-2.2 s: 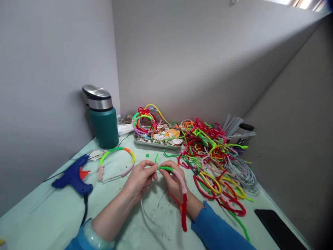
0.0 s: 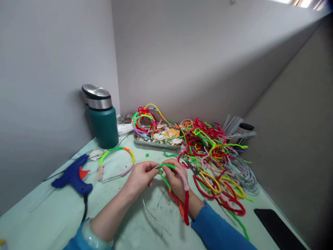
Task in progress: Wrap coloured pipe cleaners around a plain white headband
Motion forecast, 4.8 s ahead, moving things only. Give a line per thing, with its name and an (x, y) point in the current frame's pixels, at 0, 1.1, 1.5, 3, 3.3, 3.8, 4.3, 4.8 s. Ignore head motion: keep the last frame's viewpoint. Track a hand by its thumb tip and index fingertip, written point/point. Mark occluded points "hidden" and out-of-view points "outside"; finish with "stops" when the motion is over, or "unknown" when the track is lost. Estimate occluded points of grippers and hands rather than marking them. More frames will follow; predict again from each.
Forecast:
left hand: (163, 168)/(162, 169) (160, 166)/(161, 174) (159, 163)/(159, 176) (157, 166)/(163, 166) (159, 165)/(161, 167) (159, 166)/(159, 173) stops

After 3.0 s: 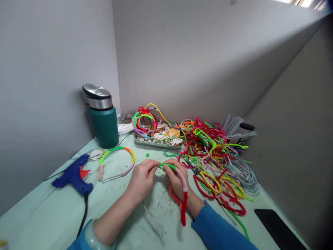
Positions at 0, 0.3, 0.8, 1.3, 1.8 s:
left hand: (157, 166)/(163, 166) (160, 165)/(161, 167) (160, 166)/(159, 173) stops

